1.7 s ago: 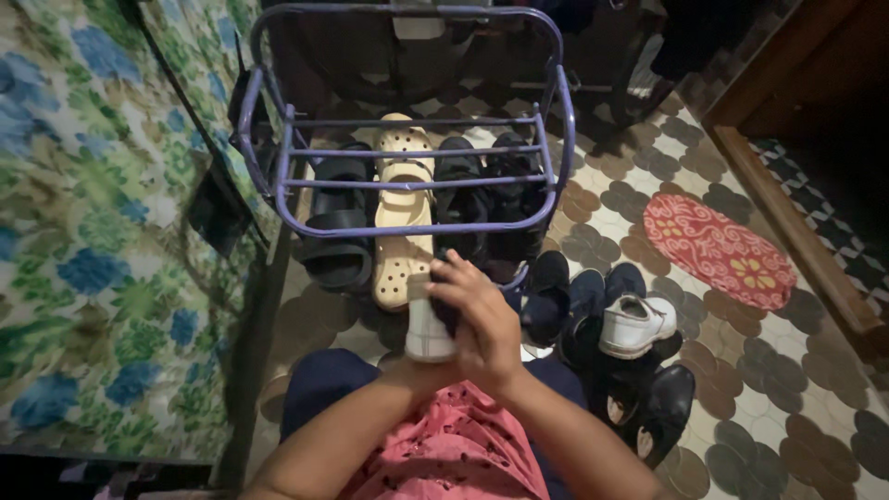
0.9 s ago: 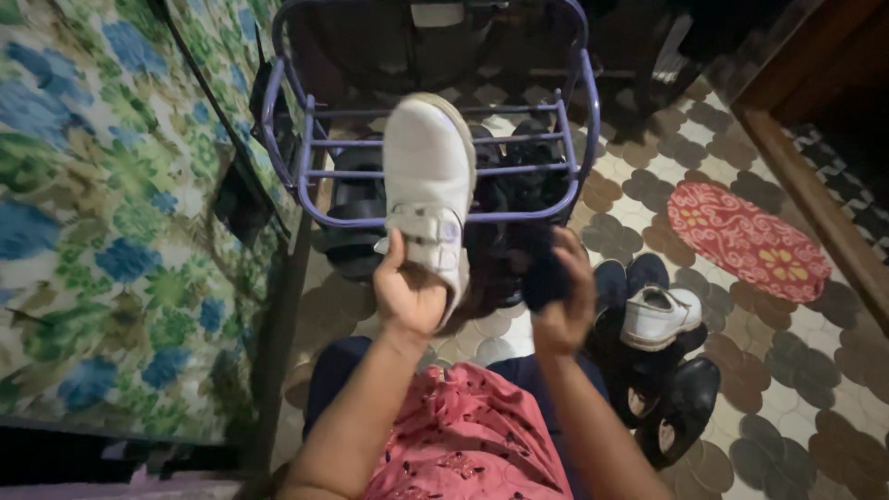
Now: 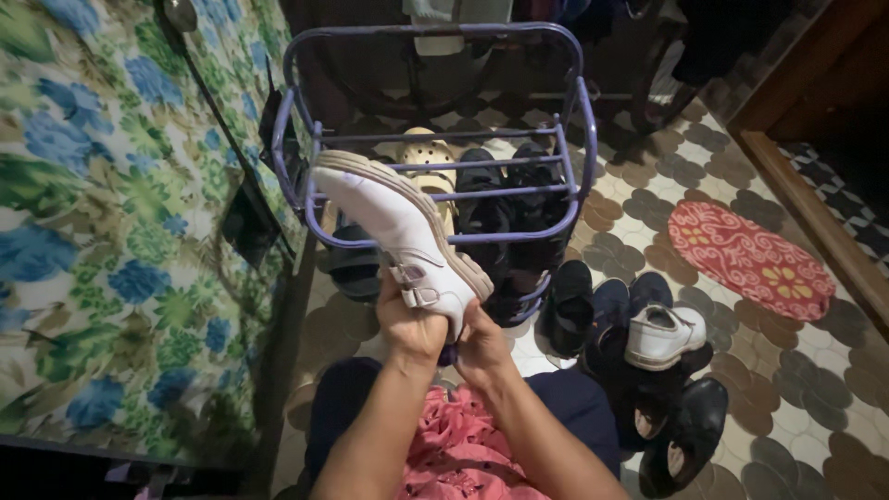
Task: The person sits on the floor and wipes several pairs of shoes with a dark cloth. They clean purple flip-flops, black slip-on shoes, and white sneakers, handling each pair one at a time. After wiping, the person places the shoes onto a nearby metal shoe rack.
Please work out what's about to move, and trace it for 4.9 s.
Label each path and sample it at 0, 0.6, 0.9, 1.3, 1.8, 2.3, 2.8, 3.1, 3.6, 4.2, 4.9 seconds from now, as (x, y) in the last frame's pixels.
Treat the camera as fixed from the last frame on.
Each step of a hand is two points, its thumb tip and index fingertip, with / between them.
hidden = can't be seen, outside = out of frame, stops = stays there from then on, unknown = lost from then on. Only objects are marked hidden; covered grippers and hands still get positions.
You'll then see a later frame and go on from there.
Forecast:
white velcro sneaker: (406, 236) (433, 290) (438, 301) (443, 297) (456, 263) (472, 252) (430, 269) (440, 267) (447, 281) stops
dark cloth: (450, 353) (510, 274) (472, 269) (525, 258) (502, 303) (531, 272) (485, 328) (485, 344) (491, 365) hidden hidden
left hand: (384, 261)/(405, 234) (433, 289)/(466, 277) (419, 291)/(467, 276) (406, 293)/(450, 275) (436, 276)/(462, 258) (395, 324)/(432, 296) (402, 282)/(442, 261) (418, 298)/(444, 254) (409, 298)/(454, 266) (422, 307)/(463, 287) (419, 298)/(456, 283)
right hand: (476, 302)/(450, 284) (518, 280)/(521, 229) (493, 279)/(469, 242) (537, 259)/(531, 222) (475, 318)/(511, 285) (523, 288)/(537, 261) (492, 339)/(496, 318) (481, 375)/(470, 357) (495, 370)/(498, 334) (458, 381)/(432, 352) (434, 348)/(432, 315)

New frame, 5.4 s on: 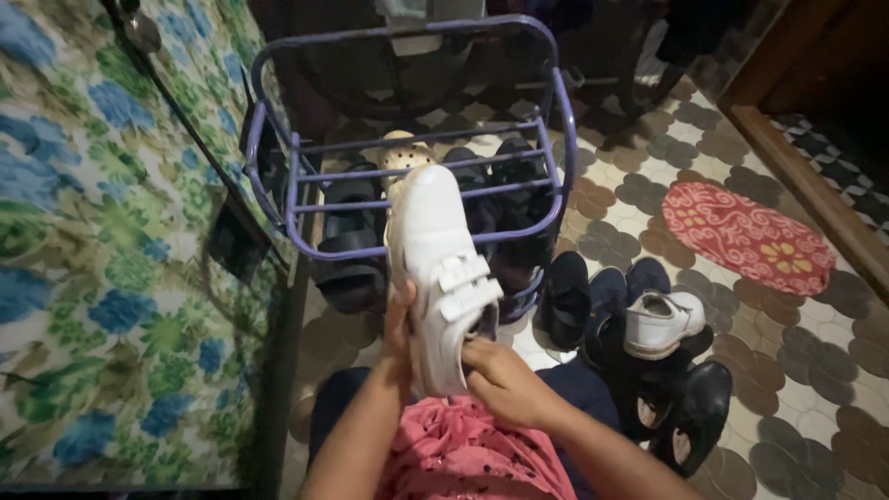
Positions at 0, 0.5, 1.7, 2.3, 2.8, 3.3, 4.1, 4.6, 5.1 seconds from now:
white velcro sneaker: (439, 275) (479, 266) (461, 273) (420, 239) (411, 276) (441, 305) (463, 186) stops
dark cloth: hidden hidden (524, 173) (424, 321) (520, 302) (436, 192) (526, 317) (512, 284) (384, 276)
left hand: (420, 294)/(460, 271) (471, 258)/(479, 233) (434, 269)/(446, 250) (395, 257)/(424, 244) (361, 255)/(418, 242) (402, 286)/(459, 278) (424, 168)/(456, 169) (443, 193)/(423, 162) (342, 241)/(351, 234)
right hand: (469, 377)/(455, 364) (492, 369)/(469, 348) (493, 212)/(492, 202) (459, 367)/(444, 338) (546, 281)/(554, 265) (461, 193)/(432, 170) (549, 299)/(538, 281) (547, 273)/(514, 261) (473, 252)/(476, 225)

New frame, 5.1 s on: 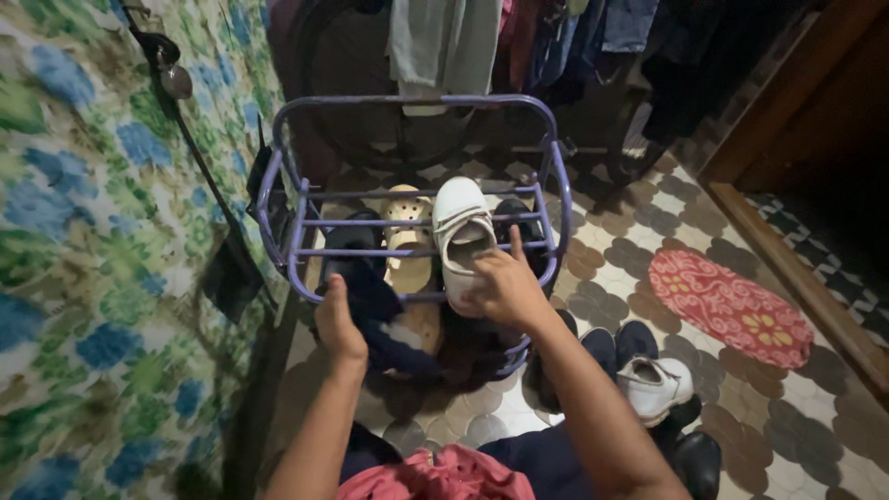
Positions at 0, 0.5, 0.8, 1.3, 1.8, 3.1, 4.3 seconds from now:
white velcro sneaker: (465, 239) (485, 238) (484, 227) (479, 236) (342, 216) (314, 225) (314, 225)
white velcro sneaker: (654, 387) (654, 387) (654, 387) (654, 387) (654, 387) (648, 371) (441, 244)
dark cloth: (378, 317) (480, 221) (479, 279) (425, 253) (262, 286) (513, 352) (405, 386)
left hand: (340, 279)/(350, 273) (470, 236)/(459, 209) (488, 291)/(475, 253) (418, 223)/(408, 216) (275, 263)/(264, 261) (513, 319)/(512, 319) (396, 365)/(393, 349)
right hand: (468, 300)/(473, 275) (470, 294)/(467, 278) (482, 298)/(476, 287) (486, 288)/(481, 274) (336, 276)/(332, 257) (598, 393)/(618, 364) (438, 322)/(452, 311)

